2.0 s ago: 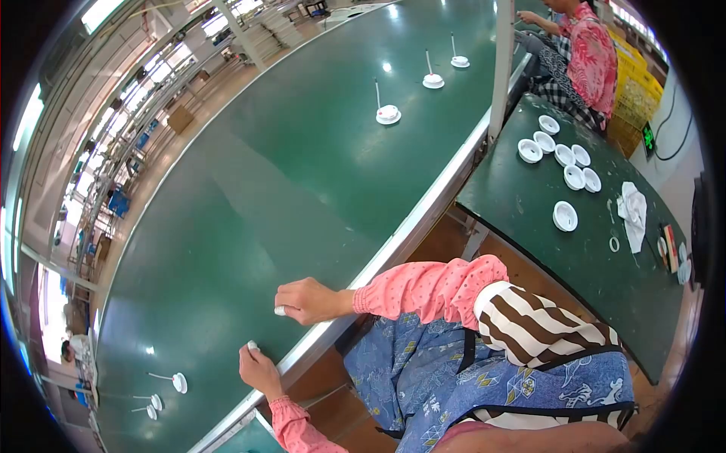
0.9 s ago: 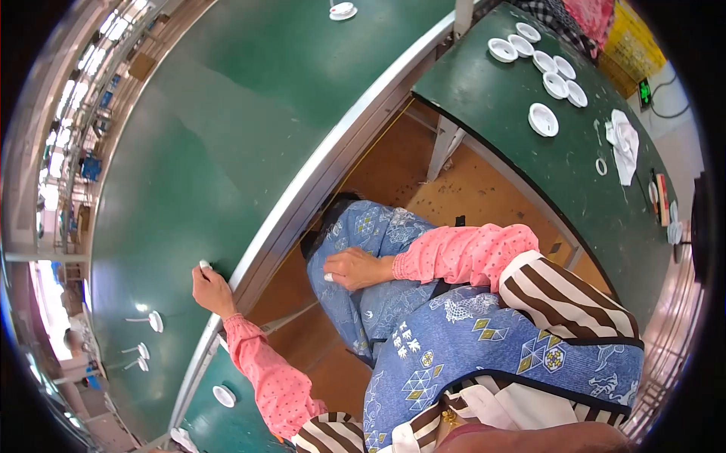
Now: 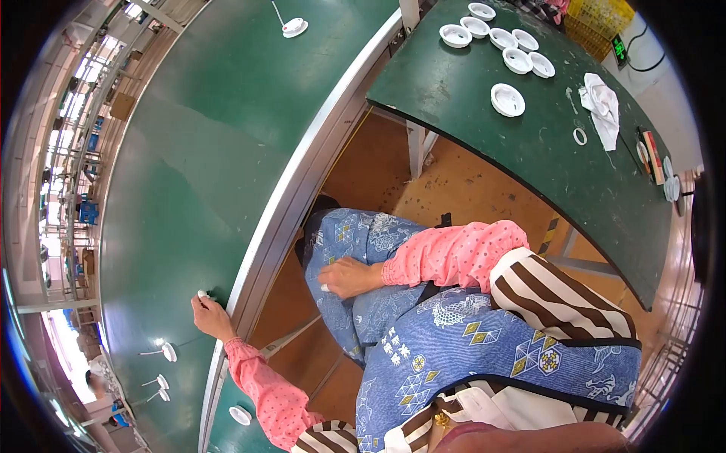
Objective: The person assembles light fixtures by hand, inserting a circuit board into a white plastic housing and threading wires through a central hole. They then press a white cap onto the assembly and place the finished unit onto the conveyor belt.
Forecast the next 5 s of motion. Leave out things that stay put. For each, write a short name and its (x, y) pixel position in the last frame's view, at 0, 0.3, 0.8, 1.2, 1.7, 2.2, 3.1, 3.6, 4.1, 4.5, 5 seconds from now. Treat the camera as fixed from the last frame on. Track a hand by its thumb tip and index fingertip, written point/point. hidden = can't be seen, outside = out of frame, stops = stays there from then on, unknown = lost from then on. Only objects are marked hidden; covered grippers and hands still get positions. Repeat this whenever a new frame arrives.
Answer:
empty white round housing: (507, 100) (507, 100) (507, 100) (507, 100) (507, 100) (507, 100) (507, 100) (507, 100) (507, 100) (507, 100) (528, 95)
right hand: (327, 289)/(330, 283) (329, 289)/(327, 284) (328, 291)/(331, 288) (332, 293)/(334, 290) (332, 295)/(335, 292) (331, 293)/(335, 290) (284, 303)/(273, 300) (203, 209)/(204, 197) (208, 205)/(217, 202) (264, 210)/(266, 201) (515, 104)/(525, 64)

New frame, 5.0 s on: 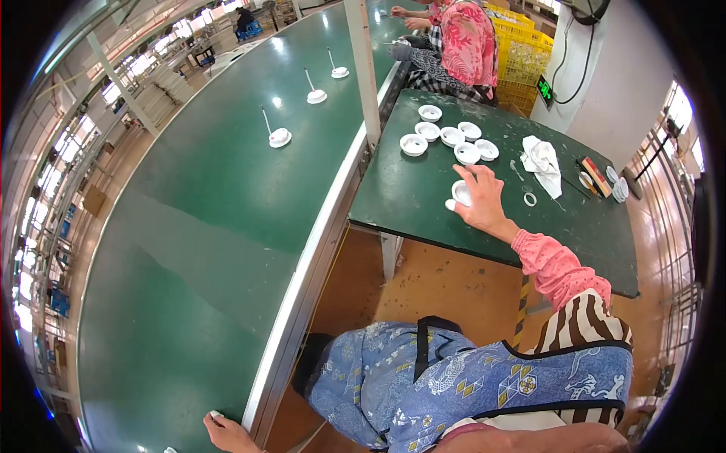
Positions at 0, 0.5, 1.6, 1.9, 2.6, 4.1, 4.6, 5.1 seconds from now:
white round housing with wire: (170, 450) (170, 450) (170, 450) (170, 450) (170, 450) (166, 447) (176, 391) (179, 378)
empty white round housing: (463, 194) (426, 196) stops
left hand: (213, 413)/(214, 419) (214, 416)/(211, 415) (207, 367)/(205, 365) (204, 409)/(205, 409) (250, 426)/(241, 421) (172, 441)/outside (188, 390)/(168, 395) (194, 387)/(175, 387)
right hand: (454, 205)/(457, 170) (419, 210)/(417, 176) (258, 244)/(249, 234) (253, 252)/(245, 243) (194, 378)/(182, 378) (204, 390)/(197, 389) (208, 389)/(203, 389) (208, 388)/(205, 388)

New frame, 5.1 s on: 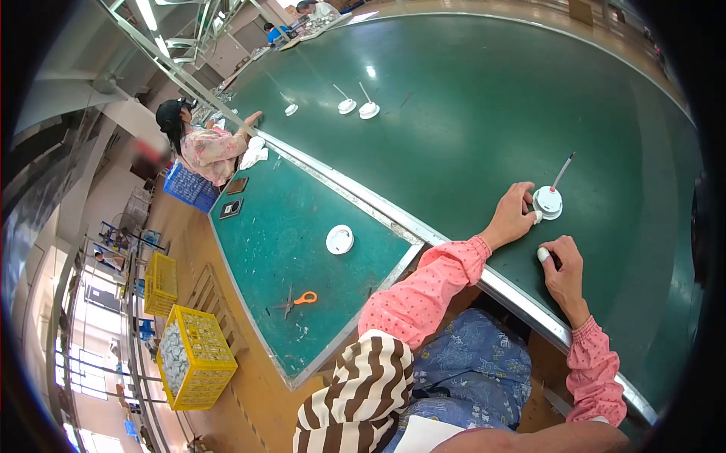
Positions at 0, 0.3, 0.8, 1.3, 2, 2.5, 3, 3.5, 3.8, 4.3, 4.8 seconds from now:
white round housing with wire: (548, 203) (561, 214) stops
left hand: (535, 217)/(532, 188) (533, 223)/(534, 201) (536, 218)/(541, 208) (493, 266)/(496, 248) (359, 248)/(333, 225) (419, 271)/(416, 251) (499, 300)/(498, 286) (420, 350)/(414, 340) (385, 334)/(380, 325) (290, 314)/(291, 302) (307, 291)/(309, 280)
right hand: (546, 254)/(547, 252) (547, 254)/(548, 251) (547, 264)/(547, 260) (551, 319)/(551, 314) (556, 304)/(553, 306) (562, 310)/(559, 312) (549, 308)/(546, 310) (514, 301)/(507, 299) (482, 297)/(475, 296) (376, 290)/(376, 288) (375, 266)/(374, 267)

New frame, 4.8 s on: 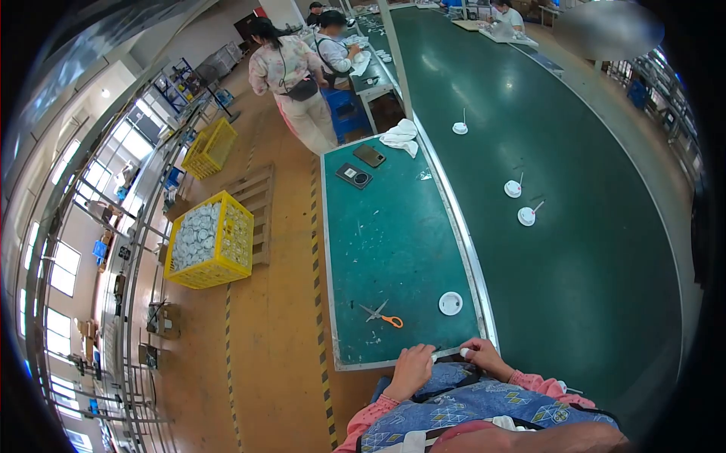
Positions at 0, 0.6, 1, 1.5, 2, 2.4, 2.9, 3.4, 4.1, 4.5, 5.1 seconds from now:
left hand: (429, 359)/(432, 350) (431, 373)/(432, 364) (363, 391)/(363, 378) (189, 373)/(187, 363) (236, 400)/(237, 388) (225, 413)/(227, 403) (147, 346)/(150, 339) (124, 319)/(128, 312) (199, 232)/(202, 230) (237, 200)/(240, 199) (239, 155)/(241, 155)
right hand: (463, 354)/(460, 350) (456, 354)/(452, 351) (433, 359)/(431, 357) (359, 363)/(360, 359) (381, 372)/(382, 368) (375, 374)/(376, 371) (298, 362)/(302, 361) (293, 349)/(296, 349) (292, 258)/(293, 259) (281, 230)/(282, 232) (271, 184)/(272, 187)

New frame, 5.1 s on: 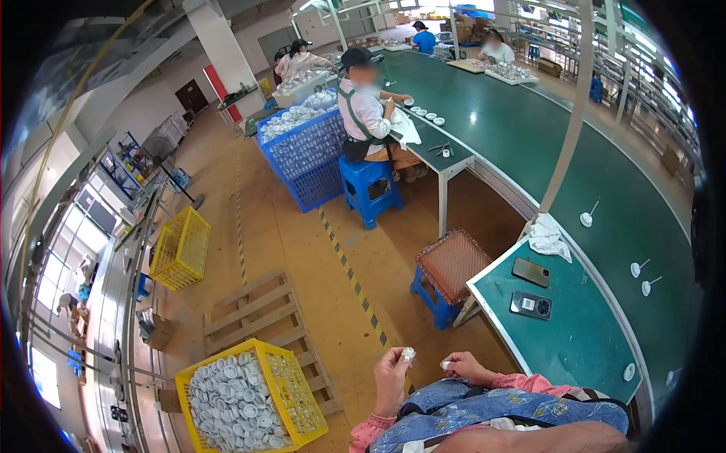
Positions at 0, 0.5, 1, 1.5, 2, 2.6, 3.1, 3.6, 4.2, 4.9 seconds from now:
left hand: (410, 355)/(412, 352) (424, 327)/(426, 326) (419, 293)/(421, 291) (342, 298)/(341, 301) (345, 288)/(347, 291) (330, 267)/(329, 270) (301, 228)/(303, 229) (305, 225)/(306, 227) (308, 179)/(309, 181) (338, 87)/(340, 84)
right hand: (443, 365)/(443, 368) (463, 333)/(463, 336) (446, 306)/(446, 310) (421, 292)/(422, 296) (442, 294)/(443, 297) (424, 235)/(423, 236) (364, 196)/(365, 199) (375, 209)/(375, 211) (365, 181)/(367, 184) (367, 170)/(368, 173)

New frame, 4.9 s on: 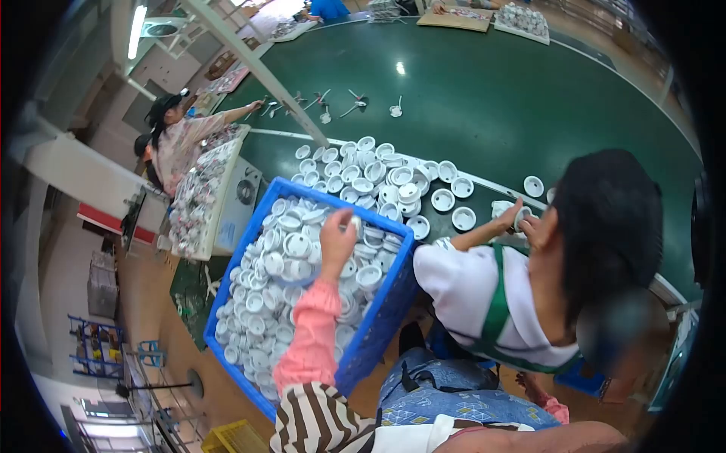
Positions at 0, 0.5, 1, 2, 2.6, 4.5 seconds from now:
white circuit board with wire: (361, 104) (361, 104) (360, 104) (407, 106) outside hidden
white circuit board with wire: (395, 110) (395, 110) (395, 110) (396, 120) outside hidden
left hand: (351, 223)/(350, 210) (357, 124)/(352, 119) (355, 117)/(351, 111) (395, 119)/(394, 117) outside unknown
right hand: (522, 364)/(520, 363) (539, 273)/(544, 265) (542, 242)/(547, 233) (501, 304)/(496, 309) (469, 450)/(466, 439) unknown

